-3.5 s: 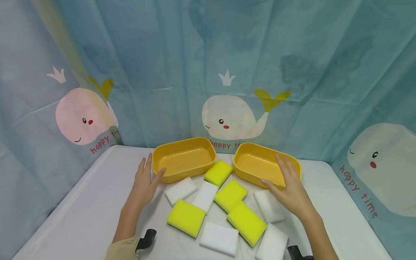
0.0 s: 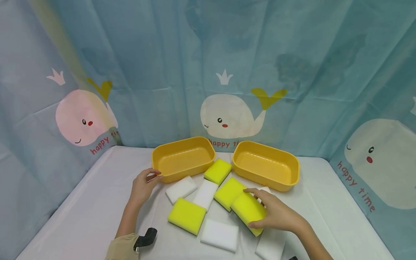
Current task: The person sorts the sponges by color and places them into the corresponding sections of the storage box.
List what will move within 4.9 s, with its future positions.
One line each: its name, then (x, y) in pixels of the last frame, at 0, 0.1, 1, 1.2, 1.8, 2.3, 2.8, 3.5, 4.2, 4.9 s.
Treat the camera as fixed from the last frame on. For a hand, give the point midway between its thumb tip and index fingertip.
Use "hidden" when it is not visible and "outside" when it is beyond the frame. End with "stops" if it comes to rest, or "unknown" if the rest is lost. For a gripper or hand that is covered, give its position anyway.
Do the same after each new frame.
yellow sponge: (250, 212) (250, 211) (237, 188) (234, 186) (226, 176) (222, 170) (216, 164) (208, 157) (203, 151) (199, 149)
left hand: (155, 177) (155, 177) (155, 178) (151, 173) (148, 172) stops
right hand: (241, 210) (241, 208) (231, 185) (228, 183) (220, 173) (217, 167) (211, 160) (202, 155) (197, 149) (193, 146)

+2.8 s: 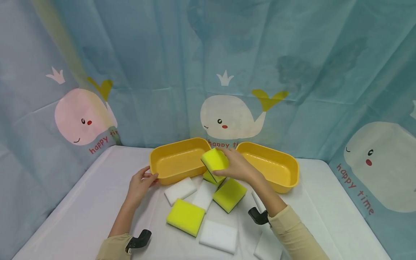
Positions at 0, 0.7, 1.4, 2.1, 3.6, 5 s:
yellow sponge: (216, 165) (207, 158) (202, 152) (199, 149) (198, 158) (198, 158)
right hand: (211, 161) (202, 156) (197, 149) (193, 146) (193, 148) (203, 160)

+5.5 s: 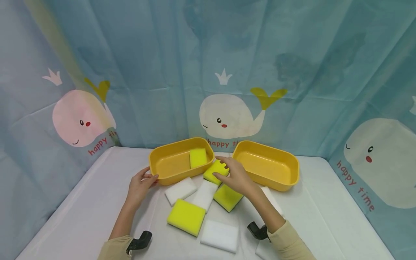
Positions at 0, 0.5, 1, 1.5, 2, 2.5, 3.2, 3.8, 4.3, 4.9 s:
yellow sponge: (228, 197) (228, 197) (228, 197) (228, 197) (228, 197) (228, 195) (228, 195) (229, 193) (228, 191) (223, 185)
right hand: (211, 167) (215, 173) (218, 177) (220, 182) (220, 188) (220, 194) (221, 193) (222, 190) (222, 189) (217, 183)

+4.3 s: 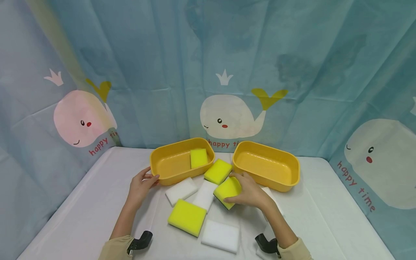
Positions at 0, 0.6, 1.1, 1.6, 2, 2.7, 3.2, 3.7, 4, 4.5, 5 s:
yellow sponge: (229, 191) (224, 185) (219, 181) (213, 178) (206, 174) (196, 166) (190, 162) (184, 160) (180, 159) (175, 158) (172, 159)
right hand: (223, 189) (218, 184) (213, 179) (207, 176) (200, 172) (191, 162) (185, 158) (179, 156) (175, 155) (170, 155) (166, 155)

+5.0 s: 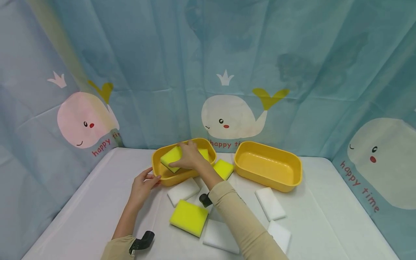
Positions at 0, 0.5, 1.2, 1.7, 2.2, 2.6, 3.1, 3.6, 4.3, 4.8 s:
right hand: (168, 155) (166, 156) (169, 157) (171, 161) (170, 168) (174, 173) (176, 182) (176, 190) (176, 198) (173, 209)

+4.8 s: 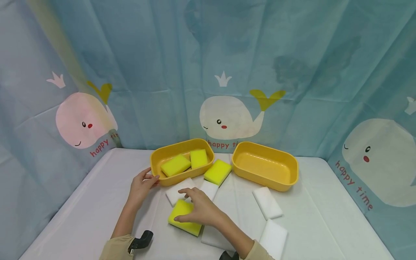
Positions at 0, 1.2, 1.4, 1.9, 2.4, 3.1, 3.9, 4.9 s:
yellow sponge: (187, 217) (185, 220) (183, 220) (182, 216) (181, 211) (184, 199) (189, 182) (192, 167)
right hand: (171, 208) (171, 217) (171, 217) (171, 213) (170, 207) (175, 193) (180, 176) (186, 161)

